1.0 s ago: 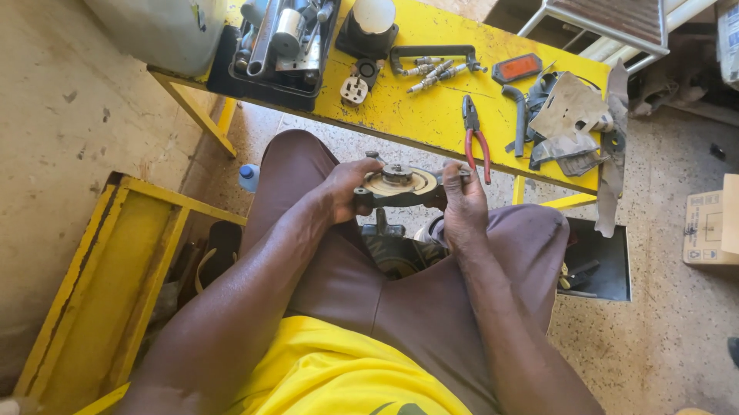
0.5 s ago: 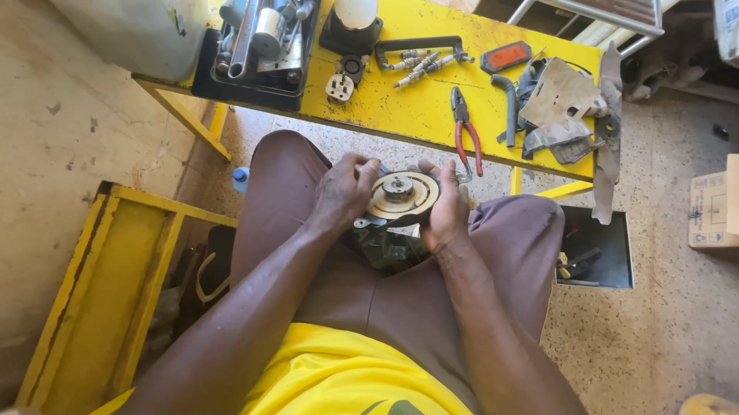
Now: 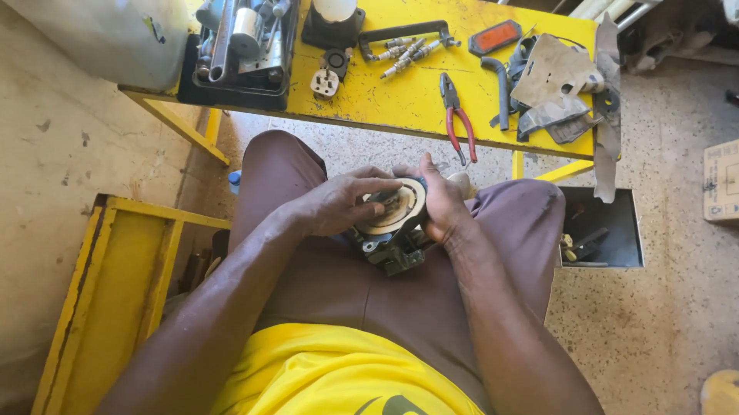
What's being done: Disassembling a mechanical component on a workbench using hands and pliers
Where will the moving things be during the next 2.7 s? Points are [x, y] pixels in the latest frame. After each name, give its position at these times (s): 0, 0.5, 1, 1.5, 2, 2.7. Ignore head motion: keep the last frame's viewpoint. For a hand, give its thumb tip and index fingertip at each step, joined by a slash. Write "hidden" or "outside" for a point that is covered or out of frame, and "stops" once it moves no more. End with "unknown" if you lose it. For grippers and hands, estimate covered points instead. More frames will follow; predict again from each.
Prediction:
recoil starter assembly with round pulley and pull cord: [390, 209] [393, 220] [390, 210] [393, 184] [340, 154] [347, 177]
left hand: [379, 207]/[403, 183] [398, 224]/[409, 187] [395, 205]/[390, 182] [354, 157]/[374, 183] [310, 133]/[319, 150] [309, 139]/[323, 134]
right hand: [432, 157]/[392, 172] [421, 158]/[386, 177] [425, 158]/[392, 171] [452, 150]/[414, 151] [343, 233]/[347, 229] [352, 244]/[357, 263]

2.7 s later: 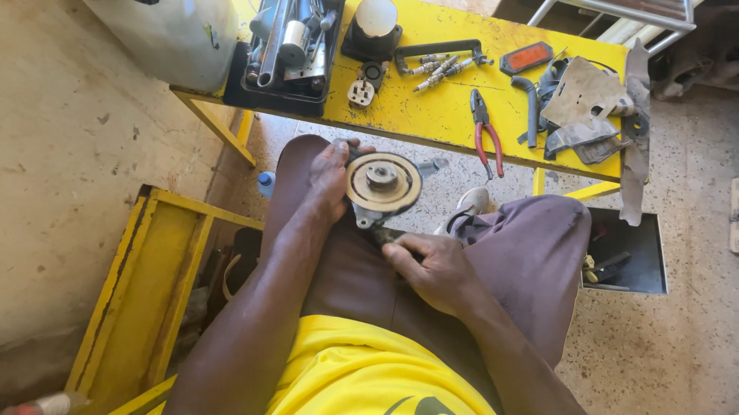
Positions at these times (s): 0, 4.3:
recoil starter assembly with round pulley and pull cord: [382, 183] [371, 165]
left hand: [345, 145]/[359, 141] [325, 131]/[338, 126]
right hand: [387, 247]/[390, 266] [703, 313]/[681, 297]

